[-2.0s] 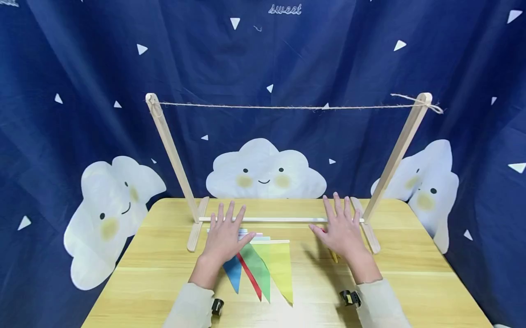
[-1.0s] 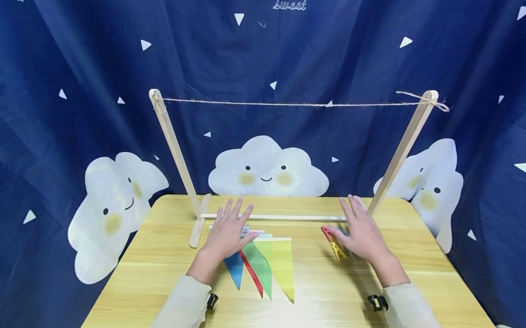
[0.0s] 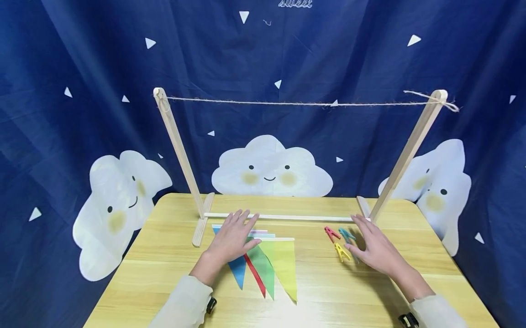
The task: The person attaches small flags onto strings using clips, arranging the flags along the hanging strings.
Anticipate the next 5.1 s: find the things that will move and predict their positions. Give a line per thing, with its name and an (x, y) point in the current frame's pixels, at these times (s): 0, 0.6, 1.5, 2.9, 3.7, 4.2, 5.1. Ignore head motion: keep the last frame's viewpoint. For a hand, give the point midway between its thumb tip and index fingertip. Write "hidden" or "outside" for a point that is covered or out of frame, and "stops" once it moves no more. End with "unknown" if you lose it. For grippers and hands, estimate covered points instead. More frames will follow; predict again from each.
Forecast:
yellow triangular flag: (284, 262) (284, 262) (284, 262) (284, 260) (284, 260) (283, 259) (284, 248)
light grey clothespin: (352, 249) (352, 249) (352, 249) (355, 252) (355, 253) (355, 253) (359, 241)
left hand: (258, 228) (262, 233) (264, 242) (267, 242) (266, 243) (270, 238) (274, 228)
right hand: (348, 231) (352, 242) (355, 255) (355, 259) (355, 260) (356, 261) (362, 248)

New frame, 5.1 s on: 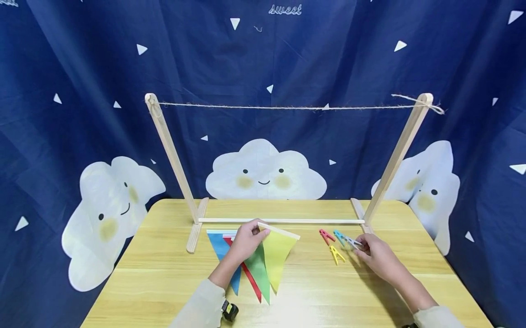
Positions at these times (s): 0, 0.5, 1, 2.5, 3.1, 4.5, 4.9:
yellow triangular flag: (279, 251) (283, 242) (287, 228) (303, 193) (316, 180) (350, 152) (355, 147)
light grey clothespin: (353, 242) (354, 229) (359, 216) (369, 172) (375, 157) (400, 112) (401, 104)
left hand: (268, 231) (274, 222) (278, 211) (292, 177) (304, 163) (335, 131) (341, 128)
right hand: (356, 249) (358, 233) (361, 220) (375, 174) (382, 157) (409, 109) (410, 102)

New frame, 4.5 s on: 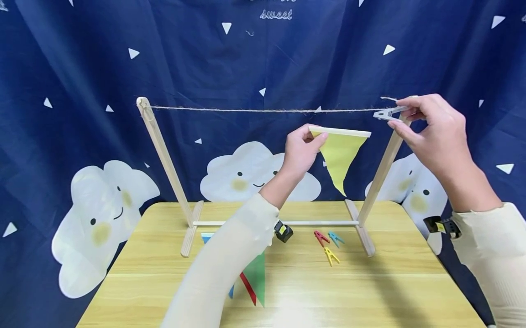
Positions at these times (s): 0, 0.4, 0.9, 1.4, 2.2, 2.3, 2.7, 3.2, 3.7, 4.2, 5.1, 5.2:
yellow triangular flag: (340, 153) (345, 149) (354, 144) (360, 141) (369, 138) (371, 138) (374, 137) (375, 135) (375, 134) (376, 135) stops
light grey clothespin: (388, 114) (389, 106) (390, 100) (390, 100) (391, 100) (391, 101) (389, 105) stops
left hand: (326, 132) (332, 129) (340, 125) (345, 123) (353, 121) (355, 120) (357, 119) (359, 117) (359, 116) (362, 114) (363, 118) (362, 119)
right hand: (397, 111) (398, 104) (399, 95) (399, 93) (400, 90) (399, 90) (396, 94) (391, 97) (390, 98) (392, 100) stops

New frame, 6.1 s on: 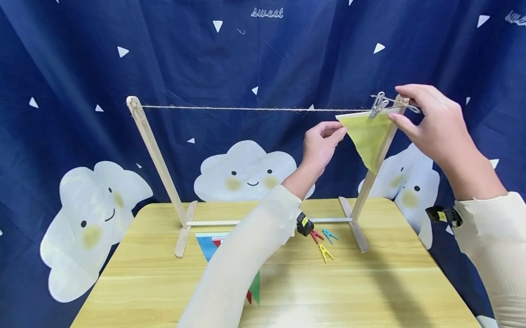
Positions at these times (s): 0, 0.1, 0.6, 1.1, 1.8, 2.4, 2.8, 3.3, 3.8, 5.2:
left hand: (345, 127) (344, 128) (331, 139) (315, 154) (286, 169) (269, 187) (262, 200) (249, 208) (243, 220) (231, 243)
right hand: (395, 101) (397, 103) (395, 127) (378, 150) (352, 183) (338, 206) (333, 217) (329, 229) (325, 237) (324, 256)

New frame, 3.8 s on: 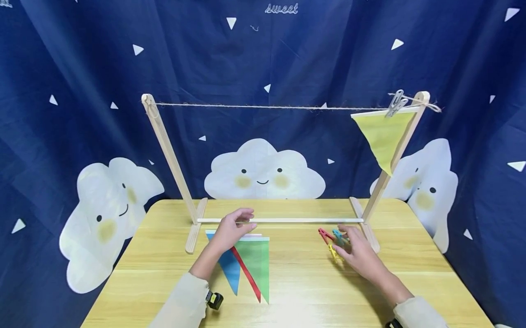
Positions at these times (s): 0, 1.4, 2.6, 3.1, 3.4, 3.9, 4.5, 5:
yellow clothespin: (334, 251) (334, 251) (335, 251) (334, 251) (334, 251) (334, 251) (333, 248) (332, 237)
left hand: (254, 219) (241, 241) (239, 243) (240, 245) (239, 246) (240, 243) (242, 239) (245, 233)
right hand: (336, 238) (334, 257) (336, 259) (336, 260) (335, 260) (336, 260) (335, 255) (335, 244)

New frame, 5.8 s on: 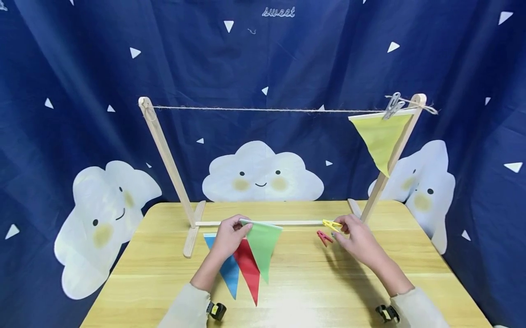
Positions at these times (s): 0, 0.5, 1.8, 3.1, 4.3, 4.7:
green triangular flag: (262, 243) (268, 236) (281, 207) (291, 180) (302, 161) (307, 157)
yellow clothespin: (332, 225) (332, 210) (331, 184) (339, 154) (346, 125) (347, 111)
left hand: (250, 226) (256, 219) (266, 191) (274, 162) (284, 142) (290, 136)
right hand: (334, 229) (335, 213) (334, 186) (342, 155) (352, 125) (351, 110)

